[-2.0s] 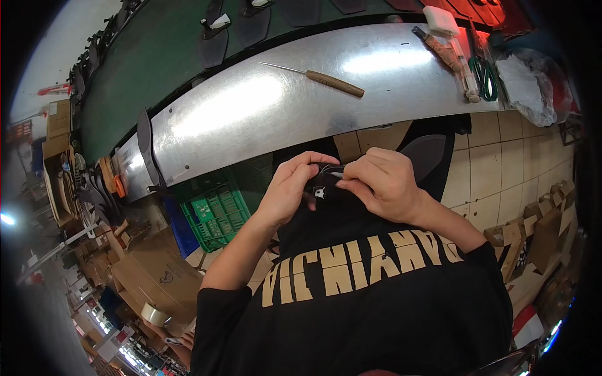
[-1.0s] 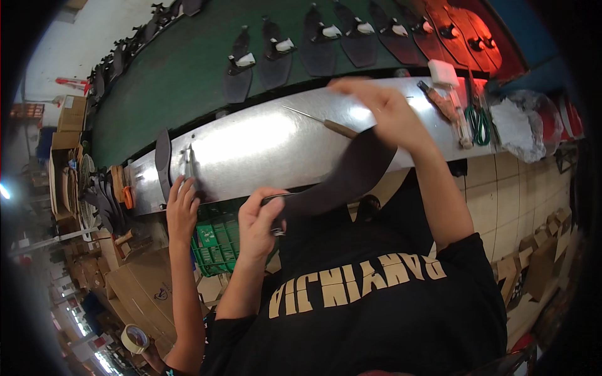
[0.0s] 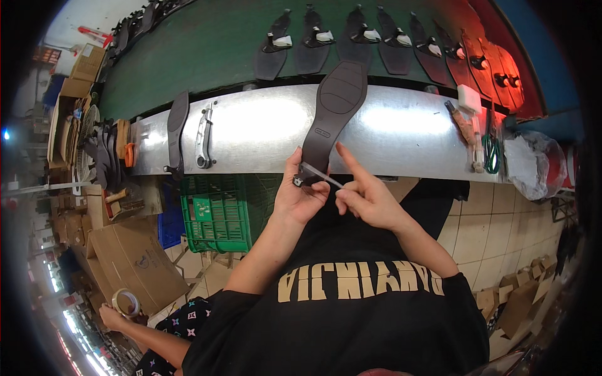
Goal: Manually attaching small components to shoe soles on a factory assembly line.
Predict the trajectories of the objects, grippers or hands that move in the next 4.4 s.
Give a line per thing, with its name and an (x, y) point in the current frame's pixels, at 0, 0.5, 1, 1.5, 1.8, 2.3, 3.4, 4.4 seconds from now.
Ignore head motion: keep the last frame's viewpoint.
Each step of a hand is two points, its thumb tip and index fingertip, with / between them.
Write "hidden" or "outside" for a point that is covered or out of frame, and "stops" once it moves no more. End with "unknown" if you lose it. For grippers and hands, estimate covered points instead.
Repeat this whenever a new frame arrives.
wooden-handled awl: (340, 186) (364, 181) (364, 198) (343, 194) (332, 223) (335, 217) (433, 117) (440, 136)
black shoe sole with heel: (331, 118) (351, 135) (389, 150) (383, 159) (346, 105) (319, 110) (184, 129) (184, 129)
black shoe sole: (273, 52) (273, 52) (273, 52) (273, 52) (273, 52) (273, 52) (264, 58) (406, 153)
black heel with white patch: (277, 42) (277, 42) (277, 42) (277, 42) (277, 42) (277, 42) (268, 49) (362, 167)
left hand: (296, 150)/(311, 151) (319, 154)/(332, 161) (290, 144)/(329, 163) (261, 147)/(320, 164) (288, 138)/(321, 159) (287, 144)/(316, 157) (266, 51)/(256, 39) (354, 169)/(356, 149)
right hand: (342, 195)/(340, 149) (362, 178)/(348, 169) (361, 183)/(338, 178) (346, 199)/(346, 194) (337, 227)/(338, 225) (338, 226)/(347, 229) (427, 131)/(436, 108) (403, 174)/(421, 160)

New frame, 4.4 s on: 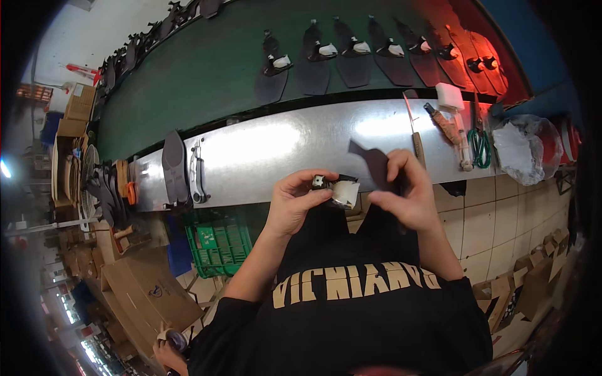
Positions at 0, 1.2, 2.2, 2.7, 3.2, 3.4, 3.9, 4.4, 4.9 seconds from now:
black shoe sole: (378, 169) (367, 212) (371, 216) (377, 220) (373, 217) (371, 217) (371, 218) (369, 217) (366, 216)
black heel with white patch: (337, 189) (327, 201) (334, 207) (338, 208) (340, 208) (337, 204) (335, 205) (334, 203) (326, 211)
left hand: (328, 194)/(328, 174) (324, 209)/(324, 189) (327, 215)/(332, 192) (322, 221)/(331, 197) (323, 217)/(340, 194) (324, 214)/(338, 188) (326, 212)/(336, 187) (324, 211)/(336, 186) (318, 202)/(333, 192)
right hand: (374, 193)/(392, 176) (361, 225)/(356, 193) (365, 224)/(356, 194) (361, 228)/(357, 197) (357, 224)/(352, 196) (356, 223)/(351, 209) (352, 231)/(350, 221) (352, 230)/(352, 220) (355, 218)/(361, 209)

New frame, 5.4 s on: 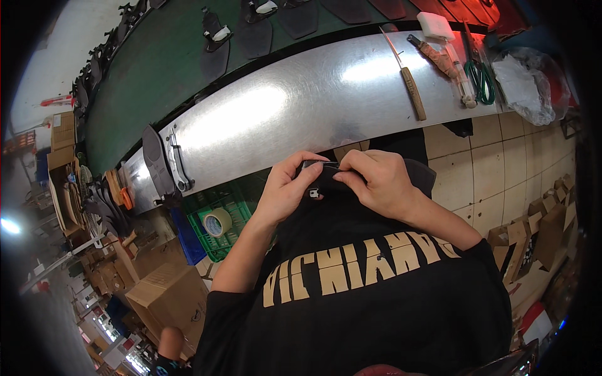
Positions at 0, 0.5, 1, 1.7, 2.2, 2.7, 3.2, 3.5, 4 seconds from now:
wooden-handled awl: (409, 79) (409, 79) (409, 79) (409, 79) (409, 79) (409, 79) (403, 63) (378, 118) (332, 160)
black shoe sole: (362, 175) (358, 178) (355, 171) (350, 168) (350, 172) (348, 169) (303, 95) (303, 102) (326, 95)
black heel with white patch: (315, 180) (310, 184) (304, 187) (301, 179) (299, 184) (299, 183) (264, 162) (284, 165) (302, 176)
left hand: (317, 166)/(326, 163) (316, 168)/(319, 168) (313, 175)/(313, 169) (303, 165)/(303, 159) (305, 170)/(306, 166) (313, 174)/(312, 167) (256, 148)/(262, 140) (270, 144)/(282, 139) (288, 143)/(303, 148)
right hand: (341, 176)/(350, 169) (340, 175)/(341, 167) (337, 175)/(343, 168) (333, 167)/(335, 159) (334, 171)/(335, 162) (335, 172)/(334, 163) (385, 60)/(390, 39) (380, 108)/(367, 85) (334, 169)/(317, 147)

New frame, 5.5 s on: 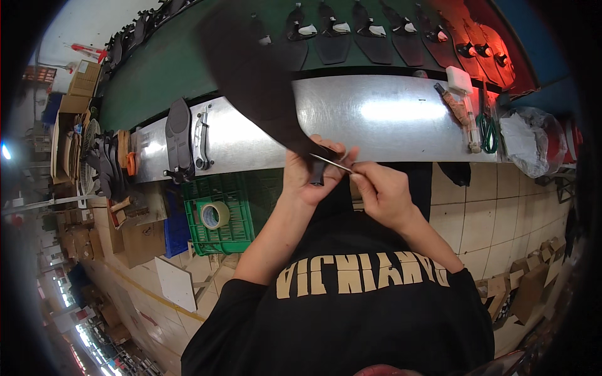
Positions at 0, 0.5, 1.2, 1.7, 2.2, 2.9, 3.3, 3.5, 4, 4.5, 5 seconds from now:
wooden-handled awl: (353, 172) (334, 199) (361, 144) (383, 109) (432, 103) (441, 120) stops
black shoe sole: (263, 92) (265, 103) (332, 118) (179, 113) (178, 136) stops
black heel with white patch: (320, 166) (317, 167) (336, 172) (184, 145) (183, 157) (182, 173) stops
black shoe sole: (262, 45) (262, 45) (262, 45) (262, 45) (262, 45) (330, 112) (388, 152) (383, 174) (381, 180) (381, 182) (385, 184)
black heel with white patch: (263, 40) (263, 40) (263, 40) (263, 40) (263, 40) (330, 97) (346, 162) (345, 169) stops
left hand: (281, 123)/(317, 145) (280, 126)/(306, 145) (321, 151)/(331, 151) (171, 128)/(175, 126) (200, 71)/(189, 64) (313, 95)/(315, 80) (336, 165)/(339, 146) (338, 174)/(339, 152) (338, 175)/(340, 153) (338, 178)/(341, 156) (340, 181)/(345, 158)
right hand: (351, 182)/(353, 177) (334, 202)/(341, 202) (345, 151)/(348, 153) (386, 115)/(377, 103) (437, 109)/(437, 91) (399, 107)/(381, 100) (381, 178)/(396, 157) (381, 194)/(384, 156) (377, 196)/(374, 162) stops

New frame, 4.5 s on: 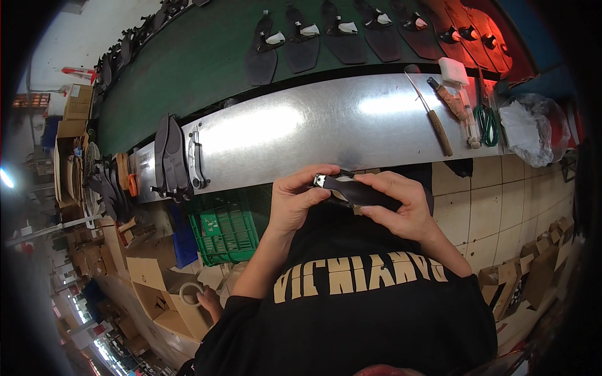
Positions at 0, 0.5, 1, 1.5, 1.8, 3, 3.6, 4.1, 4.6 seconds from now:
black shoe sole: (371, 195) (375, 197) (382, 202) (381, 200) (379, 200) (370, 198) (377, 202) (373, 205) (363, 192)
black heel with white patch: (330, 185) (332, 187) (336, 188) (341, 188) (341, 186) (337, 184) (333, 197) (330, 203) (311, 197)
left hand: (327, 193)/(329, 170) (330, 196)/(333, 172) (328, 200)/(335, 177) (330, 197)/(344, 171) (329, 194)/(343, 167) (330, 192)/(342, 166) (330, 188)/(344, 178) (341, 193)/(341, 192) (323, 184)/(323, 178)
right hand: (366, 211)/(360, 178) (365, 208)/(358, 176) (366, 210)/(358, 178) (361, 205)/(356, 174) (359, 202)/(356, 191) (351, 214)/(354, 200) (358, 201)/(365, 189) (354, 201)/(363, 194) (361, 177)/(363, 170)

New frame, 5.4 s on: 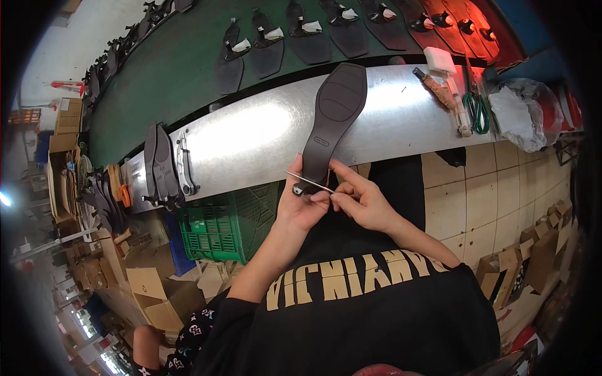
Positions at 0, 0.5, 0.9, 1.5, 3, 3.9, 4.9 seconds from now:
wooden-handled awl: (333, 193) (332, 201) (338, 197) (328, 191) (335, 196) (408, 110) (431, 100)
black shoe sole: (331, 122) (353, 130) (356, 145) (242, 119) (317, 131) (138, 133) (156, 157)
black heel with white patch: (305, 186) (304, 183) (291, 185) (294, 186) (299, 190) (145, 174) (166, 197)
black heel with white patch: (235, 49) (235, 49) (235, 49) (235, 49) (235, 49) (235, 49) (214, 47)
left hand: (296, 155)/(311, 156) (271, 157)/(302, 165) (236, 176)/(297, 171) (259, 146)/(287, 166) (276, 146)/(315, 154) (136, 146)/(145, 145) (212, 54)/(204, 46)
right hand: (336, 199)/(327, 167) (336, 202)/(325, 176) (342, 198)/(327, 189) (335, 200)/(331, 193) (340, 199)/(342, 203) (412, 121)/(404, 107) (395, 121)/(392, 102)

